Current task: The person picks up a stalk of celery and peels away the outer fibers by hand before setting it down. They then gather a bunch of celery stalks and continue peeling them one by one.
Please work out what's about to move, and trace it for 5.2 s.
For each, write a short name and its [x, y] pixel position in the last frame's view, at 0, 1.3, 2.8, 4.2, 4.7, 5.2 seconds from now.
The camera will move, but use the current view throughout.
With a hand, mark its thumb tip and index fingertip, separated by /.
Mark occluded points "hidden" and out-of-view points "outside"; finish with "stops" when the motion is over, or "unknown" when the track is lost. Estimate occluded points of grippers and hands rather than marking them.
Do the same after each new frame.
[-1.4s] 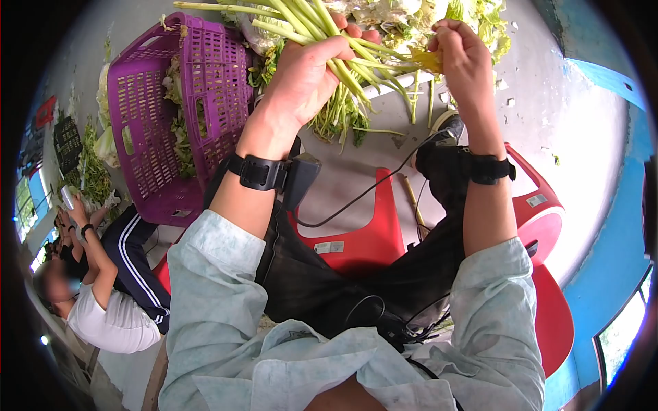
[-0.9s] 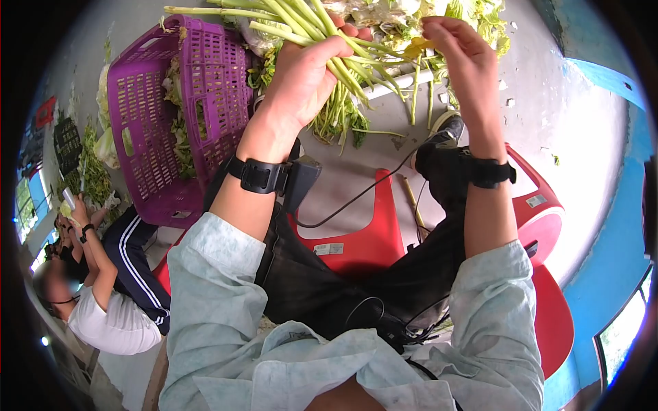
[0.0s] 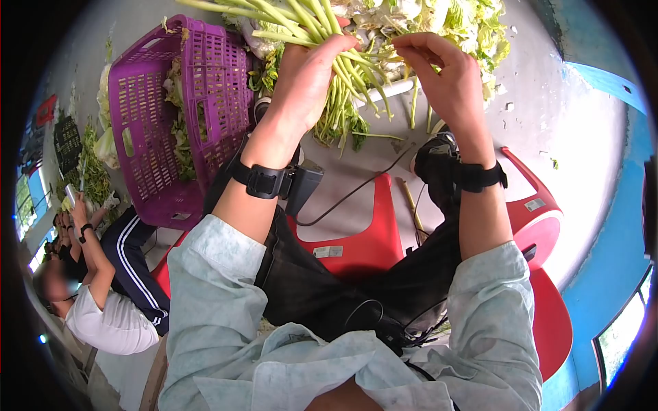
bunch of celery stalks: [321, 43] [336, 51] [343, 58] [345, 62] [360, 77] [361, 78]
left hand: [351, 37]/[347, 24] [369, 49]/[362, 42] [350, 33]/[359, 47] [385, 61]/[384, 50] [402, 84]/[398, 79] [401, 81]/[389, 77]
right hand: [406, 50]/[400, 39] [395, 69]/[399, 67] [401, 77]/[390, 71] [431, 46]/[439, 38] [424, 52]/[420, 42] [422, 52]/[416, 41]

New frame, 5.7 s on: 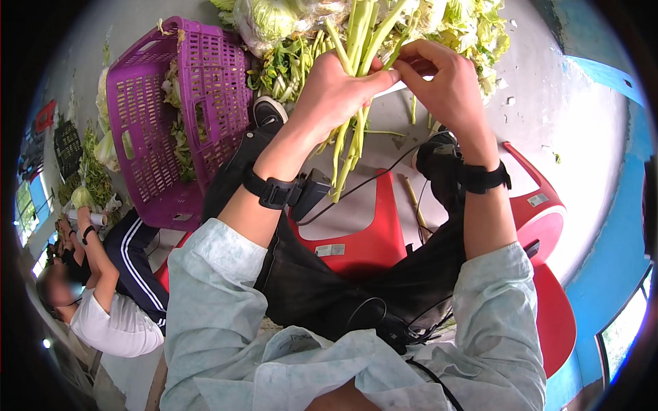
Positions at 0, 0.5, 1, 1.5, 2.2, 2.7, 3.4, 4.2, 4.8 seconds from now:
bunch of celery stalks: [356, 74] [362, 74] [363, 77] [369, 80] [370, 80] [371, 78] [374, 78] [370, 74] [367, 69]
left hand: [396, 80]/[384, 75] [404, 80]/[396, 82] [405, 81]/[397, 83] [406, 77]/[404, 86] [403, 82]/[402, 85] [410, 74]/[412, 80] [412, 73]/[416, 85] [407, 71]/[410, 82] [401, 62]/[409, 73]
right hand: [402, 66]/[401, 53] [443, 38]/[433, 32] [430, 44]/[422, 46] [413, 47]/[420, 39] [416, 49]/[418, 39] [434, 37]/[422, 35] [444, 32]/[429, 28] [431, 38]/[425, 35] [505, 33]/[484, 21]

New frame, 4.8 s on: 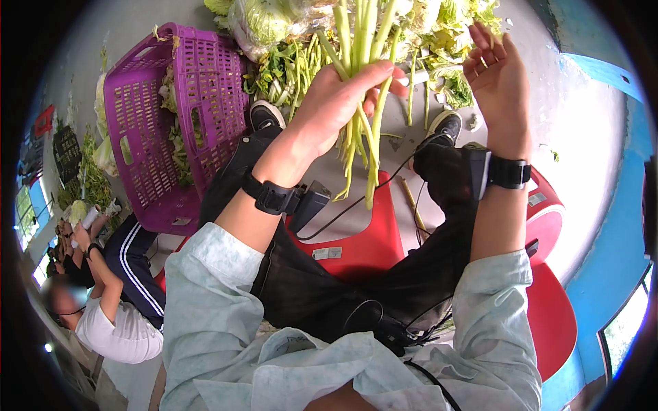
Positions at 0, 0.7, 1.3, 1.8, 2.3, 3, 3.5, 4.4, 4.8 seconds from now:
bunch of celery stalks: [358, 74] [323, 62] [301, 63] [321, 68] [333, 70] [315, 67] [316, 68] [320, 62] [318, 63]
single celery stalk: [382, 98] [370, 82] [367, 62] [380, 49] [367, 57] [349, 55] [346, 59] [347, 44] [345, 45]
left hand: [391, 66]/[400, 77] [336, 36]/[351, 41] [295, 22]/[314, 25] [343, 32]/[347, 35] [374, 53]/[371, 54] [346, 35]/[337, 36] [346, 34]/[339, 37] [365, 42]/[352, 50] [361, 38]/[348, 46]
right hand: [499, 33]/[476, 21] [391, 68]/[373, 62] [391, 83]/[379, 66] [393, 63]/[386, 47] [383, 67]/[378, 61] [483, 32]/[479, 26] [384, 80]/[376, 64] [376, 88]/[380, 86] [376, 88]/[375, 86]

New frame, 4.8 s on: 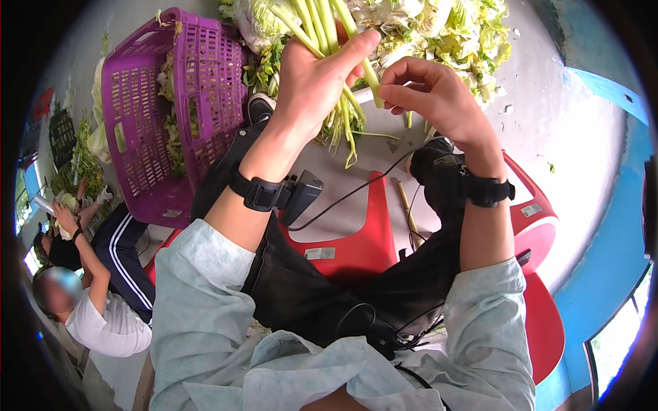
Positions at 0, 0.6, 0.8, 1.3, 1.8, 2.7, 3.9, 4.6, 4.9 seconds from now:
bunch of celery stalks: [329, 60] [315, 56] [317, 55] [317, 56] [316, 54] [315, 56] [339, 67] [346, 72] [349, 70]
single celery stalk: [358, 43] [349, 44] [352, 43] [353, 44] [349, 47] [348, 49] [382, 57] stops
left hand: [377, 37]/[362, 44] [349, 22]/[342, 26] [350, 22]/[344, 25] [352, 23]/[343, 26] [357, 24]/[343, 27] [352, 24]/[341, 28] [377, 45]/[376, 47] [389, 60]/[388, 60] [390, 56]/[388, 57]
right hand: [385, 90]/[384, 88] [457, 38]/[446, 36] [511, 47]/[509, 36] [501, 39]/[491, 29] [388, 77]/[382, 73] [384, 77]/[389, 70] [422, 54]/[413, 55] [391, 76]/[395, 71] [395, 74]/[397, 71]

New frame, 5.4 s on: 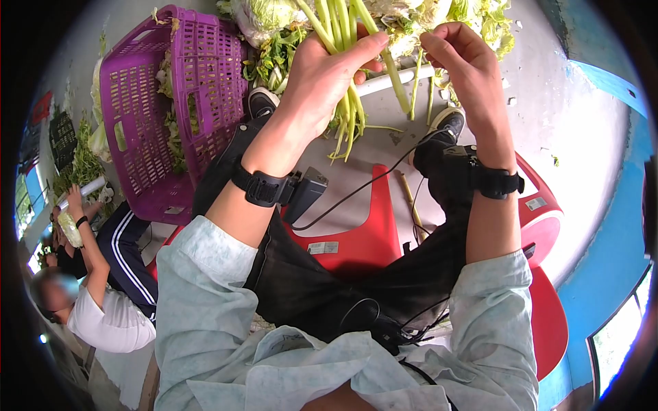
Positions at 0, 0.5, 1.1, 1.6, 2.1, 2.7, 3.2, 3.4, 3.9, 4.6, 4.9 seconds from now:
bunch of celery stalks: [339, 57] [351, 62] [350, 59] [375, 84] [320, 45] [322, 47] [312, 45] [308, 43] [313, 40] stops
single celery stalk: [385, 51] [393, 52] [366, 40] [422, 47] [447, 25] [361, 42] [346, 33] [345, 34] [351, 36] stops
left hand: [384, 40]/[379, 40] [397, 59]/[394, 57] [370, 41]/[384, 41] [403, 90]/[406, 84] [340, 23]/[343, 27] [360, 22]/[360, 25] [336, 14]/[334, 15] [333, 14]/[328, 14] [347, 14]/[340, 12] [345, 16]/[339, 17] [342, 15]/[336, 16]
right hand: [429, 38]/[424, 41] [408, 65]/[399, 40] [453, 72]/[464, 63] [439, 39]/[425, 34] [485, 33]/[482, 26] [388, 60]/[387, 50] [400, 63]/[397, 55] [394, 65]/[392, 54] [391, 72]/[392, 66] [385, 78]/[388, 69] [385, 75]/[392, 67]

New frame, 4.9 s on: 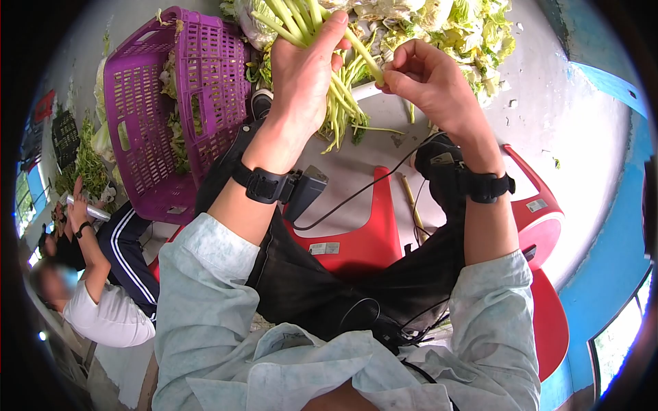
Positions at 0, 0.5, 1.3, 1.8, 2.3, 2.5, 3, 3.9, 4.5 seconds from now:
bunch of celery stalks: [317, 46] [316, 45] [315, 44] [326, 47] [330, 50] [323, 44] [318, 47] [317, 44] [324, 48]
single celery stalk: [355, 41] [357, 39] [362, 34] [369, 36] [373, 37] [368, 34] stops
left hand: [343, 19]/[338, 19] [339, 17]/[335, 16] [340, 15]/[338, 12] [368, 22]/[360, 16] [372, 24]/[366, 18] [362, 19]/[356, 14] [351, 19]/[346, 15] [347, 17]/[344, 15] [363, 26]/[355, 20]
right hand: [386, 77]/[393, 70] [397, 67]/[403, 58] [402, 57]/[385, 59] [403, 65]/[389, 62] [405, 65]/[391, 62] [409, 62]/[393, 58] [434, 47]/[442, 60] [399, 67]/[394, 60] [411, 61]/[408, 57]

